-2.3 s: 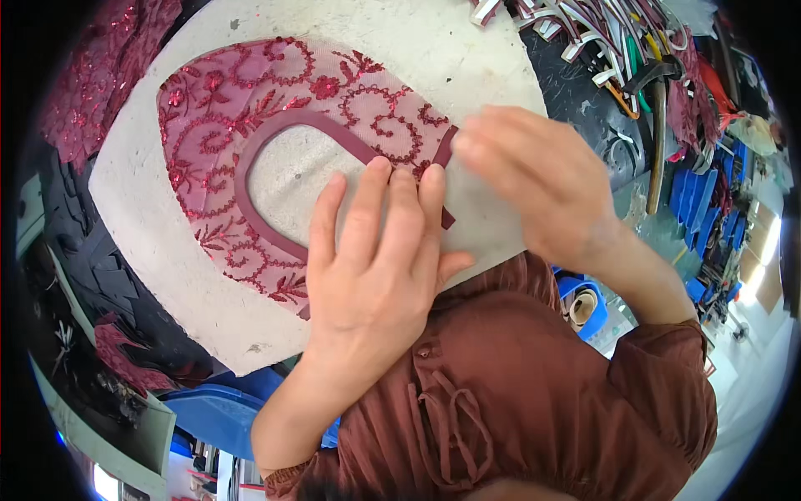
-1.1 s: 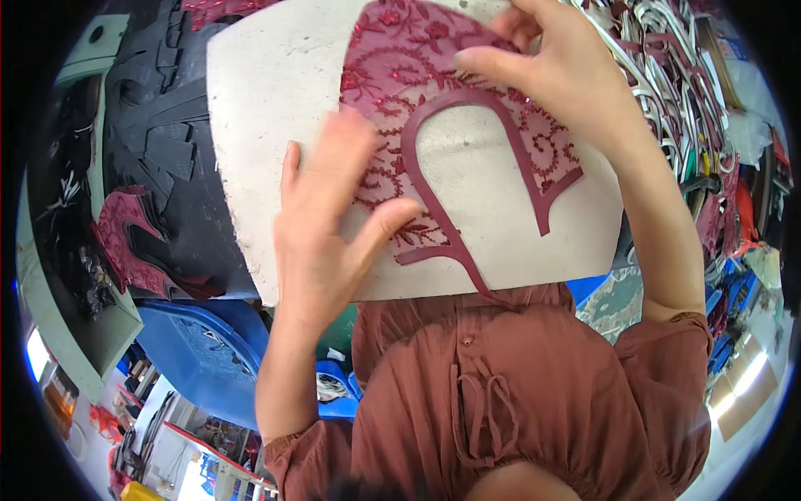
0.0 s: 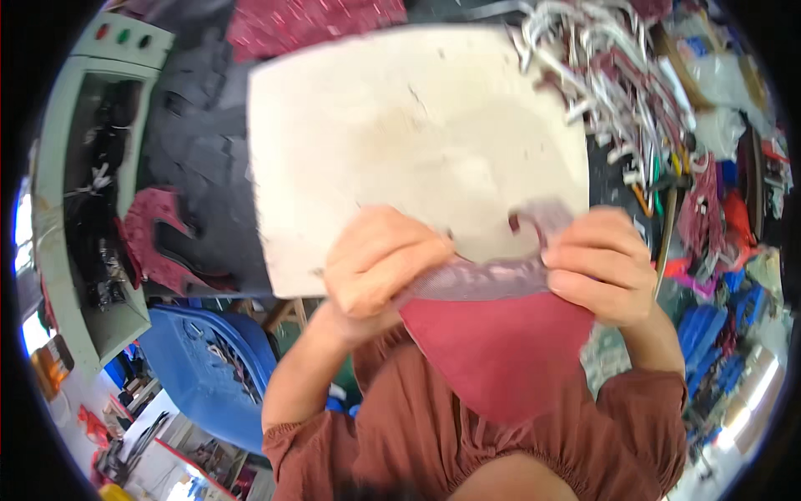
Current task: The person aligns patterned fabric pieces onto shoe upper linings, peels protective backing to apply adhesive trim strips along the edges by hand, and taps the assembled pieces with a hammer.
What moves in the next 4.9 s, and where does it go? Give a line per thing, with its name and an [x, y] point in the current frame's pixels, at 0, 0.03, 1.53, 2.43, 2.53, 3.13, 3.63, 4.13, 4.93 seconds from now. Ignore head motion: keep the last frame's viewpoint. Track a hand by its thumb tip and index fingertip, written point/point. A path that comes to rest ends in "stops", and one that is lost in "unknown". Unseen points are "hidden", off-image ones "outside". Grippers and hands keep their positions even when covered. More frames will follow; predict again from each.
burgundy sequined lace shoe upper with trim: [494, 332] [507, 330] [562, 88] [703, 129] [719, 145] [702, 96] [418, 44] [408, 64] [361, 91]
black U-shaped lining: hidden hidden hidden [525, 253] [541, 175] [449, 99] [386, 161] stops
left hand: [448, 269]/[448, 240] [458, 269]/[453, 235] [75, 100]/[71, 91] [582, 309]/[656, 319] [505, 170]/[519, 152] [448, 130]/[445, 83] [335, 108]/[336, 84] [343, 119]/[343, 104] [334, 180]/[330, 143]
right hand: [556, 299]/[552, 288] [563, 290]/[561, 274] [615, 102]/[616, 115] [740, 182]/[739, 163] [752, 200]/[753, 185] [770, 149]/[760, 129] [463, 49]/[461, 48] [447, 68]/[457, 64] [394, 151]/[379, 115]

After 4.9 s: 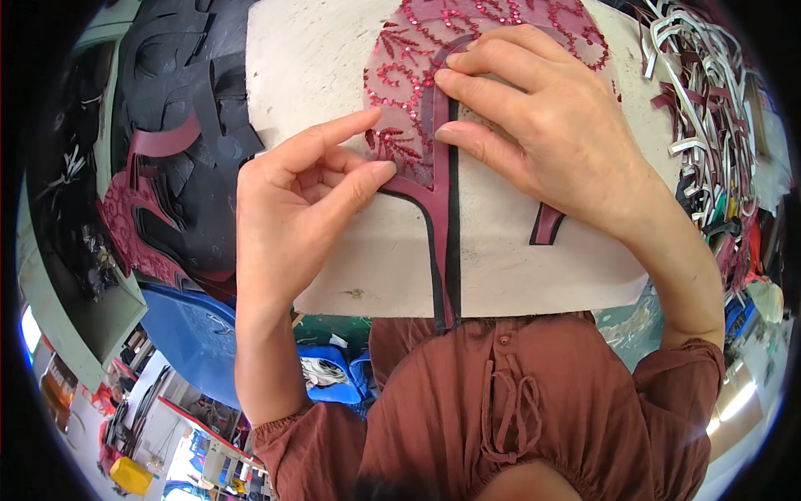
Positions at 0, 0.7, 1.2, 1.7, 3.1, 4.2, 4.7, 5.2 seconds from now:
burgundy sequined lace shoe upper with trim: [432, 44] [391, 70] [391, 87] [392, 70] outside hidden [472, 1] outside
hammer with wooden handle: [728, 220] [728, 220] [728, 220] [728, 220] [728, 220] [668, 137] [657, 159] [663, 16]
left hand: [380, 175]/[374, 116] [439, 229]/[444, 171] [456, 200]/[452, 162] [468, 229]/[445, 166] [532, 113]/[535, 33] unknown
right hand: [470, 140]/[456, 85] [499, 109]/[514, 59] [490, 288]/[510, 283] [519, 276]/[542, 275] [597, 123]/[604, 124] [656, 162]/[661, 141] [633, 180]/[617, 141] [629, 47]/[637, 40]

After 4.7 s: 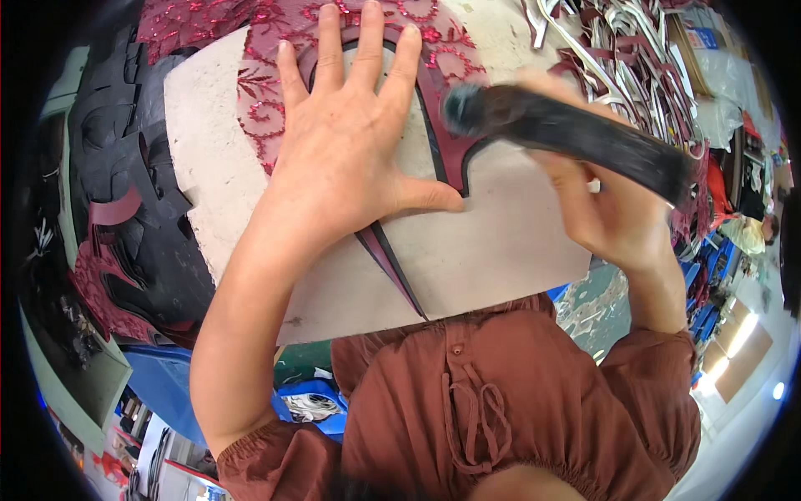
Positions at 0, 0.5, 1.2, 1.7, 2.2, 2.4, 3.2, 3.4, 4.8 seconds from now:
burgundy sequined lace shoe upper with trim: [357, 25] [317, 3] [273, 62] [253, 71] [172, 98] [52, 321] [97, 285] stops
black U-shaped lining: [423, 106] [423, 106] [423, 106] [423, 106] [331, 44] [63, 293] hidden hidden hidden
hammer with wooden handle: [563, 128] outside [391, 91] [337, 140] [683, 60] [744, 169] hidden hidden hidden
burgundy and black branched lining strip: [115, 209] [115, 209] [115, 209] [115, 209] [115, 209] [115, 209] [133, 133] [124, 96] [121, 106]
left hand: [437, 185]/[417, 20] [293, 102]/outside [245, 142]/[269, 103] [230, 122]/[253, 66] [220, 78]/[191, 39] [69, 348]/[55, 334] [91, 154]/[97, 140] [81, 110]/[80, 114] [460, 25]/outside
right hand: [538, 156]/[510, 122] [493, 23]/[501, 13] [389, 131]/[367, 112] [356, 182]/[297, 150] [655, 86]/[652, 67] [715, 162]/[723, 156] [697, 122]/[698, 103] outside outside/[628, 0]

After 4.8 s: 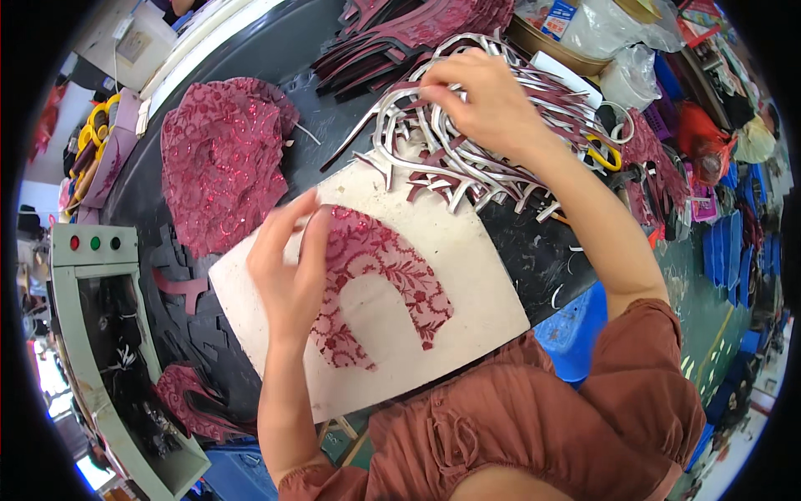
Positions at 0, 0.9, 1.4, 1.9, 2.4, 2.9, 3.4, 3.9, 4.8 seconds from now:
burgundy adhesive trim strip: hidden [461, 245] [449, 257] [399, 246] [351, 265] [351, 249] [371, 207] [396, 242] [408, 232]
white backing paper strip: hidden hidden [474, 284] [539, 261] [578, 265] [527, 307] [554, 313] hidden hidden
left hand: [324, 222]/[310, 194] [458, 259]/[459, 251] [438, 263]/[441, 256] [377, 238]/[381, 247] [322, 255]/[330, 259] [435, 261]/[449, 240] [370, 196]/[375, 205] [397, 265]/[409, 259] [391, 238]/[392, 231]
right hand: [427, 91]/[431, 89] [487, 262]/[485, 249] [472, 257]/[471, 250] [578, 277]/[570, 278] [678, 269]/[677, 262] [506, 312]/[498, 300] [607, 362]/[615, 364] [426, 249]/[416, 223] [430, 231]/[417, 219]

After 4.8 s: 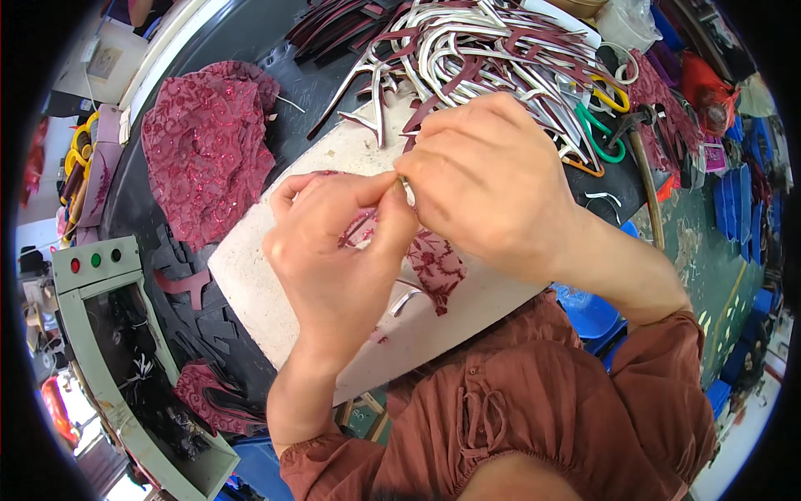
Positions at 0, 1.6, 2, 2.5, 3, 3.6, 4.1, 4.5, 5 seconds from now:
burgundy sequined lace shoe upper: [357, 225] [357, 225] [357, 225] [357, 225] [352, 216] [342, 257] [343, 259] [343, 261] [333, 267]
burgundy adhesive trim strip: [404, 185] [333, 251] [307, 234] [320, 182] [301, 246] [355, 292] [356, 297] [353, 301] [363, 294]
left hand: [386, 194]/[386, 185] [384, 323]/[367, 308] [304, 290]/[292, 262] [166, 250]/[153, 228] [368, 324]/[366, 309] [358, 331]/[359, 315] [358, 330]/[357, 315] [358, 331]/[355, 319] [404, 365]/[388, 349]
right hand: [429, 181]/[411, 168] [415, 306]/[401, 305] [533, 206]/[524, 195] [368, 192]/[376, 177] [358, 275]/[354, 253] [398, 337]/[406, 332] [400, 331]/[408, 325] [399, 329]/[406, 325] [419, 342]/[402, 305]

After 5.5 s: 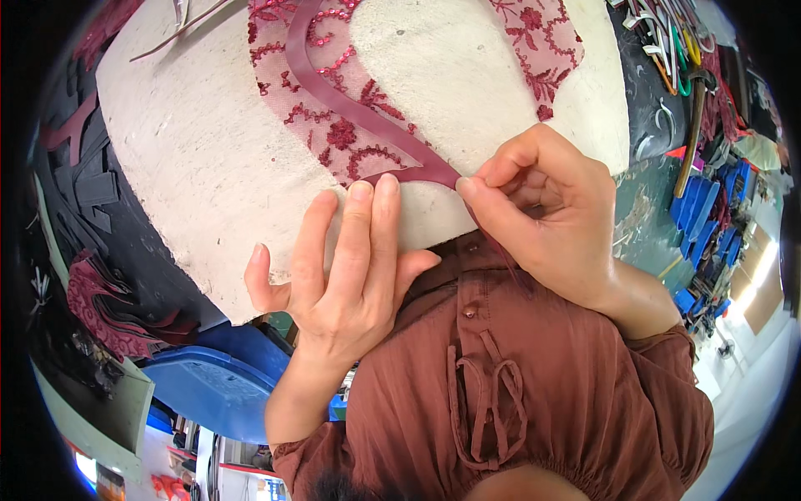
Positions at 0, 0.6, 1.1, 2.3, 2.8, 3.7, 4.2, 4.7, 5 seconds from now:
burgundy adhesive trim strip: [338, 100] [336, 97] [333, 99] [395, 122] [450, 70] [374, 82] [380, 70] [362, 40] [360, 32]
left hand: [432, 252]/[373, 187] [461, 256]/[395, 175] [457, 248]/[407, 184] [442, 188]/[411, 160] [448, 196]/[413, 144] [448, 175]/[419, 152] [440, 167]/[375, 117] [452, 163]/[377, 123] [430, 141]/[377, 134]
right hand: [467, 189]/[489, 183] [467, 193]/[482, 190] [458, 193]/[470, 192] [386, 115]/[359, 93] outside [376, 43]/[396, 14] [441, 55]/[421, 31] [385, 14]/outside [424, 29]/[415, 3]

